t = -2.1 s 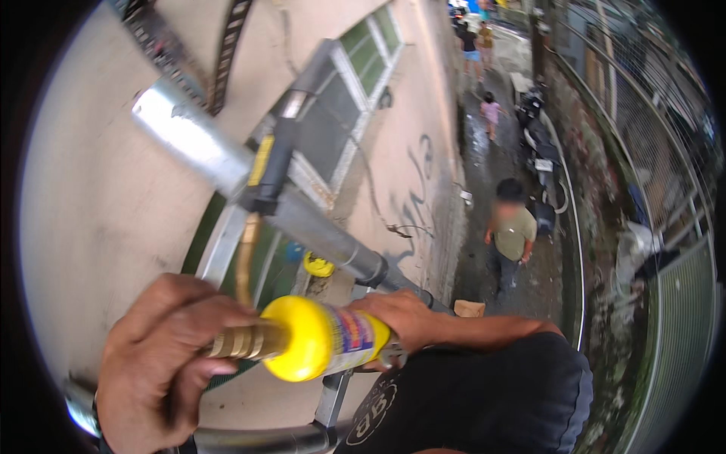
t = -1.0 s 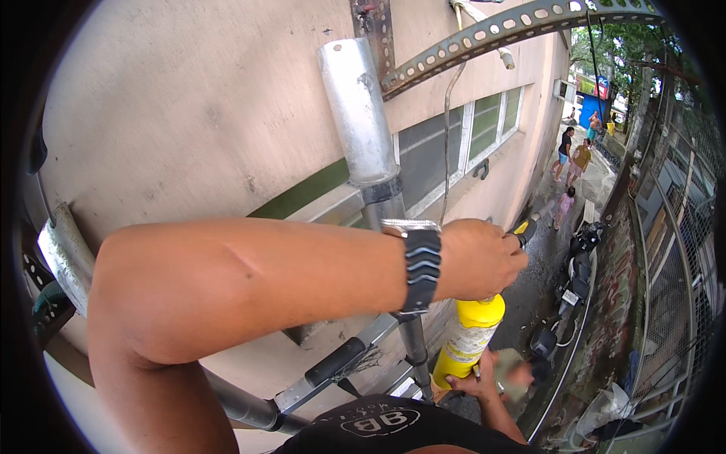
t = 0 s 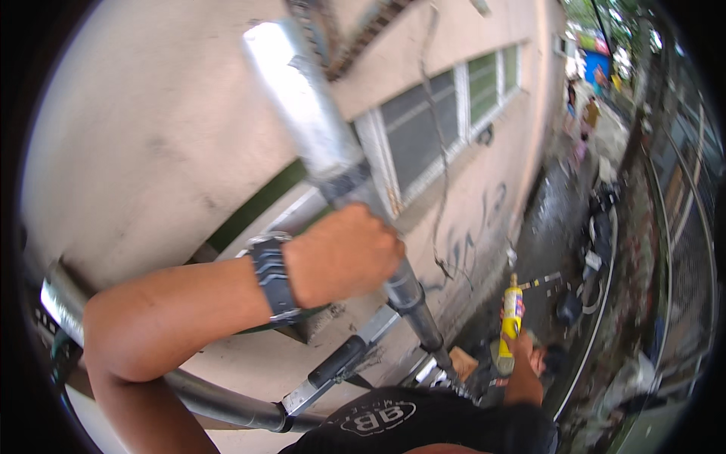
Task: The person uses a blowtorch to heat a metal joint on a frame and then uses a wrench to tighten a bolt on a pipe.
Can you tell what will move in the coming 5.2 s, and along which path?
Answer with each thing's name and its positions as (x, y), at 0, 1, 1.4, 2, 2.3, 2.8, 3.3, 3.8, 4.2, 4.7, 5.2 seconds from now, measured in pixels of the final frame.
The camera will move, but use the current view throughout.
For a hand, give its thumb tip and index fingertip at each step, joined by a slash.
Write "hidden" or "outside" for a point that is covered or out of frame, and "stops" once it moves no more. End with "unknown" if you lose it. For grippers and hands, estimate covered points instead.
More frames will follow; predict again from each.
left hand: (381, 268)/(370, 255) outside/(260, 10) outside/(246, 4) outside outside outside/(251, 8) outside outside/(260, 9) outside/(241, 4) outside outside
right hand: (502, 336)/(521, 330) (317, 158)/(346, 105) (319, 172)/(330, 132) (318, 178)/(326, 138) (318, 177)/(326, 140) (318, 178)/(324, 140) (318, 179)/(322, 144) stops

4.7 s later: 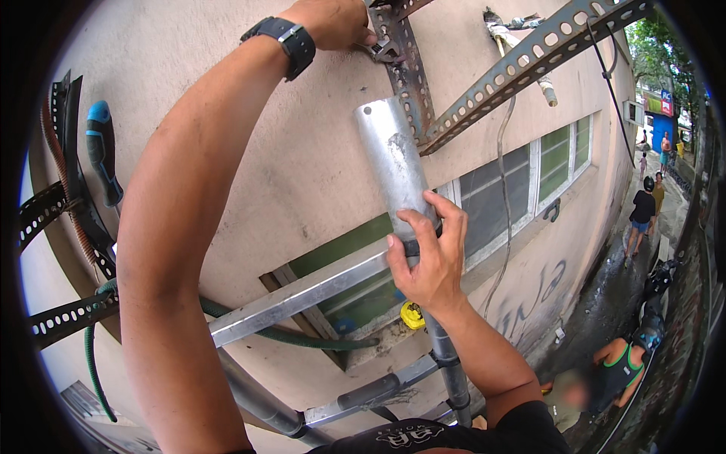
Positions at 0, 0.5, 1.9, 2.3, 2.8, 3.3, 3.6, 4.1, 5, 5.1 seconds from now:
silver adjustable wrench: (379, 48) (379, 47) (375, 56) (375, 41) (382, 42) (376, 47) (381, 68) (365, 54) (376, 50) (381, 56)
left hand: (366, 35)/(351, 33) (360, 31)/(347, 30) (344, 61)/(345, 59) (352, 22)/(347, 23) (360, 19)/(358, 15) (359, 27)/(351, 24) (366, 71)/(354, 69) (340, 42)/(331, 41) (366, 27)/(361, 19) (366, 38)/(358, 32)

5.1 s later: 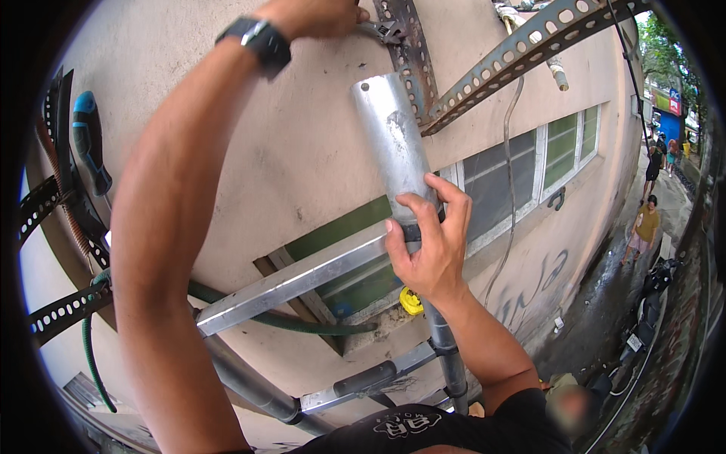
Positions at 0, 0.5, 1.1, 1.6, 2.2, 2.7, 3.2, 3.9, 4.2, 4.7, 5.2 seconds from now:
silver adjustable wrench: (379, 31) (368, 21) (373, 20) (371, 31) (373, 17) (379, 41) (362, 27) (383, 17) (386, 23) (379, 40) (373, 23)
left hand: (363, 12)/(355, 6) (338, 12)/(326, 10) outside (346, 18)/(332, 23) outside (362, 38)/(346, 40) (329, 12)/(315, 16) outside outside (355, 45)/(339, 53) outside/(329, 2)

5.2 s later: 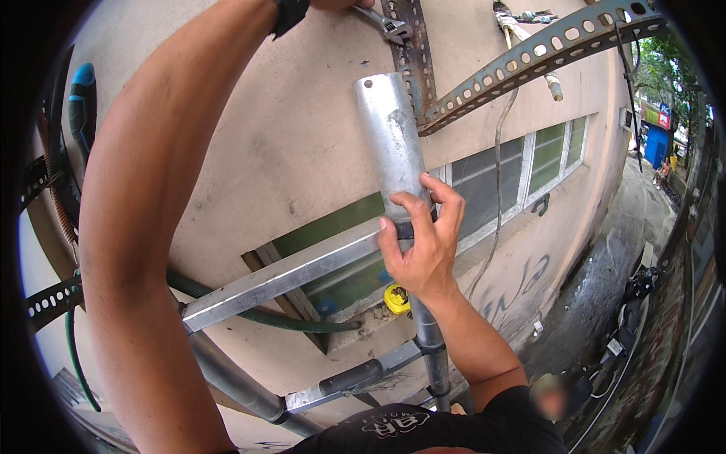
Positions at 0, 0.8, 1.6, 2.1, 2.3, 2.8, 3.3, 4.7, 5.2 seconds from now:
silver adjustable wrench: (383, 24) (373, 16) (396, 23) (385, 48) (367, 19) (379, 16) (395, 21) (382, 46) (382, 21)
left hand: outside (335, 6)/(321, 13) outside (364, 56)/(351, 60) (342, 15)/(323, 22) outside outside (363, 51)/(346, 58) outside/(335, 4)

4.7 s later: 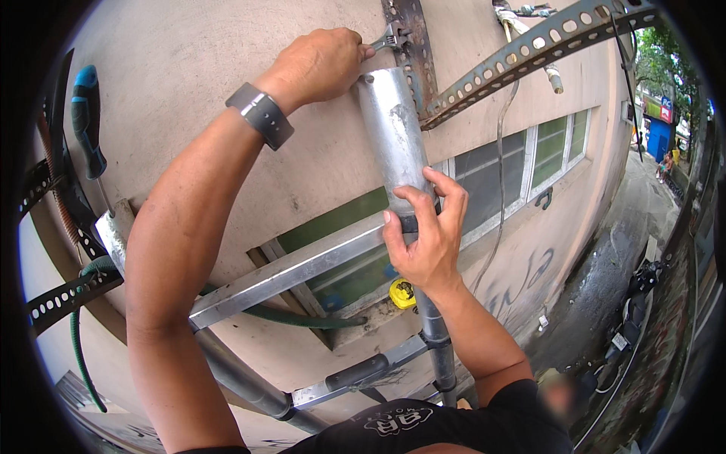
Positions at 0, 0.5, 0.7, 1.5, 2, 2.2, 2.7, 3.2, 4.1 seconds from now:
silver adjustable wrench: (383, 42) (383, 18) (382, 16) (390, 19) (387, 41) (367, 18) (374, 13) (388, 17) (378, 8)
left hand: (365, 47)/(348, 54) outside/(336, 2) outside outside (365, 46)/(351, 50) (342, 10)/(327, 14) outside outside outside

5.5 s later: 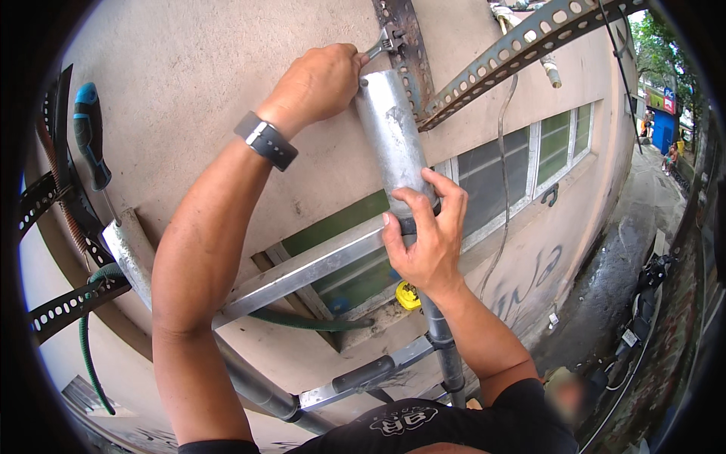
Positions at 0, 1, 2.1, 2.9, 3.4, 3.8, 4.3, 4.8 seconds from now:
silver adjustable wrench: (379, 48) (373, 24) (373, 19) (379, 26) (366, 26) (372, 22) (376, 25) (351, 16)
left hand: (358, 57)/(347, 62) (345, 12)/(328, 15) outside (346, 10)/(331, 9) (336, 25)/(323, 31) (338, 3)/(325, 6) (329, 5)/(314, 6) (313, 16)/(302, 23)

